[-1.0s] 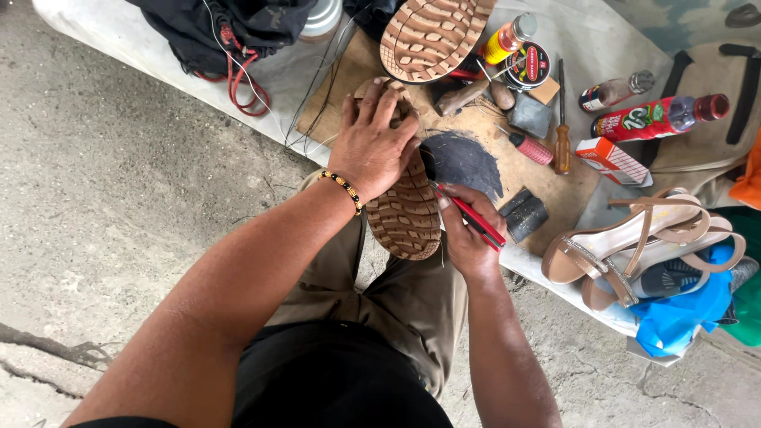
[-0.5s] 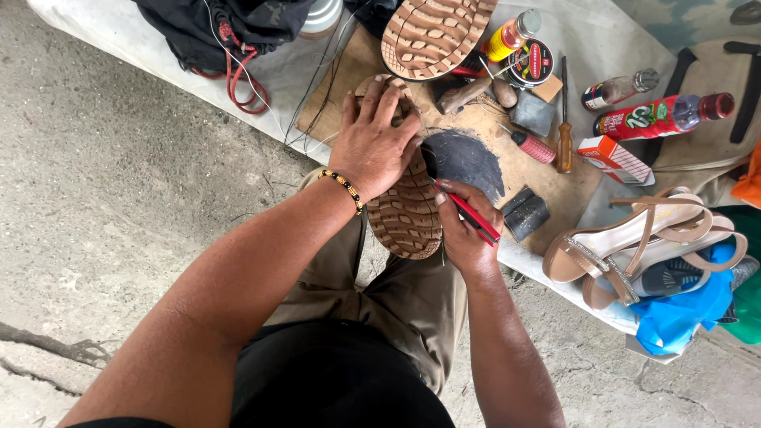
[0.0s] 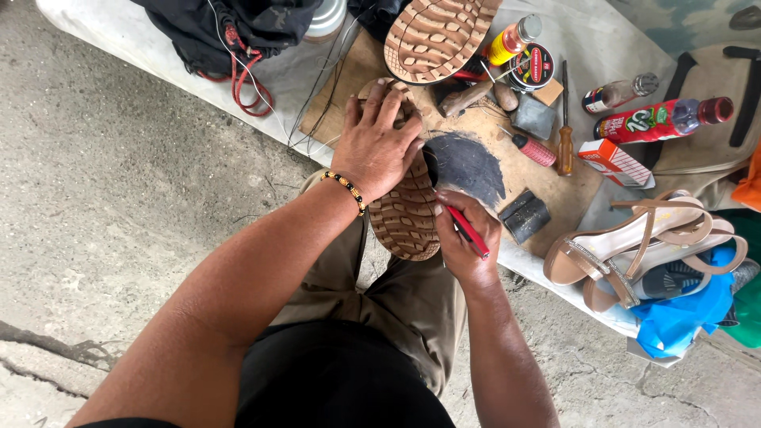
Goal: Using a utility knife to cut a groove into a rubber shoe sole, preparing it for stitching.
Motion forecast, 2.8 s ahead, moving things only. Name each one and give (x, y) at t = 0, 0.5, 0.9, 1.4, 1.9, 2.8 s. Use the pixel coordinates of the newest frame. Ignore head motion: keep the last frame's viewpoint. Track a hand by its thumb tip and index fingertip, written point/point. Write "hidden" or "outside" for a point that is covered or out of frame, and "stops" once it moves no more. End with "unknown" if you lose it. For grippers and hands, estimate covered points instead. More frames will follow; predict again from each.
red utility knife: (466, 229) (480, 236) (473, 223) (460, 218) (451, 226) (454, 241)
right hand: (441, 207)/(442, 195) (453, 215)/(452, 205) (447, 200)/(450, 192) (434, 197)/(437, 189) (432, 203)/(431, 197) (436, 219)/(434, 211)

